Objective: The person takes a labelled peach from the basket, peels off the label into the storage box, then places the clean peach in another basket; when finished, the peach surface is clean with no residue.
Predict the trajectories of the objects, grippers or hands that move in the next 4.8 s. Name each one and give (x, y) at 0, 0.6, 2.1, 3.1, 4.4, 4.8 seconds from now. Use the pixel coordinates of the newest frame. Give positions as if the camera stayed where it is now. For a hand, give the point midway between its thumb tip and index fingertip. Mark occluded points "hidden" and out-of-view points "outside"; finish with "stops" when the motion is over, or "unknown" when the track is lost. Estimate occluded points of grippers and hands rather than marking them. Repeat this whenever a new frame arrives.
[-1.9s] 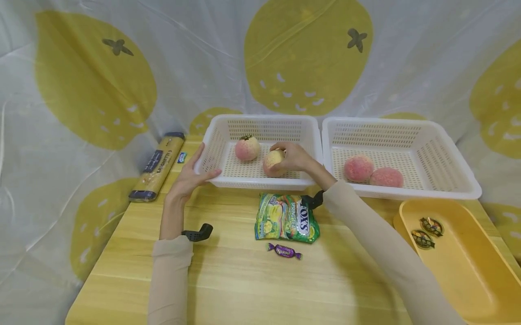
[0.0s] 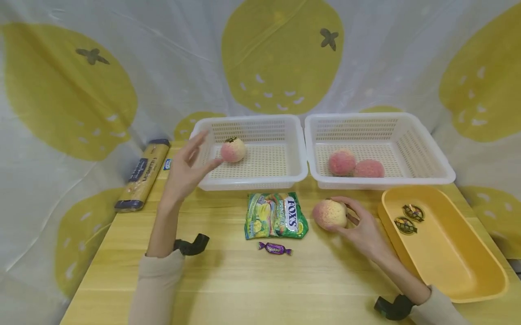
black and gold sticker label: hidden hidden (338, 221) (337, 218) (399, 199) (426, 227)
left hand: (212, 150) (322, 209) (330, 220) stops
right hand: (325, 215) (326, 220) (334, 212) (336, 209) (407, 195) (429, 220)

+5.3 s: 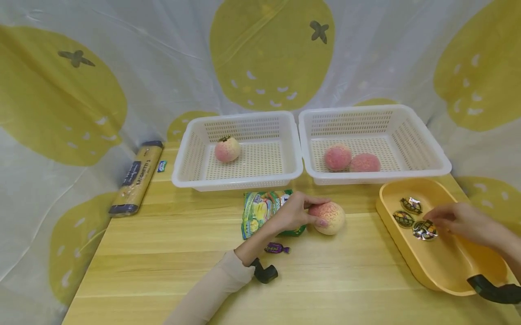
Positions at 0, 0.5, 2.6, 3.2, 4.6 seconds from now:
pink and yellow peach: (328, 218) (328, 217) (329, 132) (326, 137) (397, 162)
black and gold sticker label: (424, 230) (443, 237) stops
left hand: (324, 213) (325, 213) (328, 126) (324, 131) (226, 144)
right hand: (425, 222) (422, 212) (432, 149) (430, 149) unknown

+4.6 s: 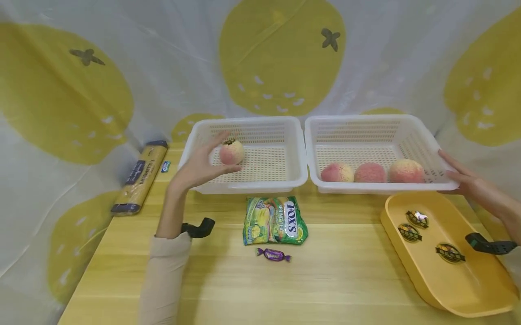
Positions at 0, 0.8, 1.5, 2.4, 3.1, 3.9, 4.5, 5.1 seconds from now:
pink and yellow peach: (232, 152) (232, 152) (232, 152) (229, 155) (230, 159) (231, 163) (270, 154) (333, 227)
black and gold sticker label: (230, 142) (230, 142) (230, 142) (228, 145) (231, 154) (232, 157) (278, 145) (340, 221)
left hand: (231, 149) (186, 168) stops

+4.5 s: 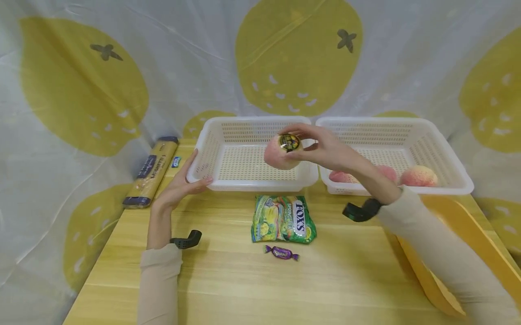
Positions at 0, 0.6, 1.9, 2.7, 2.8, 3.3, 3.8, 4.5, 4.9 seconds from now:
pink and yellow peach: (282, 152) (344, 227) (343, 232) stops
black and gold sticker label: (290, 143) (351, 221) (353, 228) (353, 233) (353, 234) (354, 233) stops
left hand: (197, 165) (197, 164) (341, 229) stops
right hand: (278, 148) (338, 222) (344, 227) (350, 224) (350, 224) (350, 223) (350, 222) (353, 219) (358, 224)

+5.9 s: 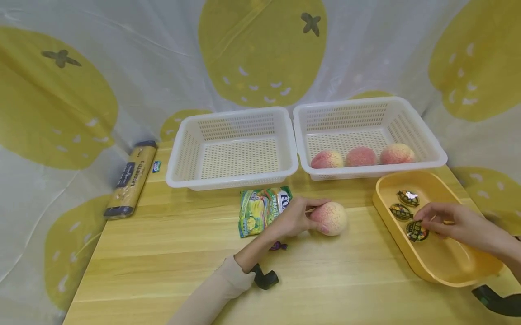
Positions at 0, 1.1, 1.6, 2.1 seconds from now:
pink and yellow peach: (330, 218) (330, 219) (333, 221) (320, 140)
left hand: (325, 216) (325, 215) (330, 216) (316, 142)
right hand: (415, 223) (412, 217) (431, 178) (430, 144)

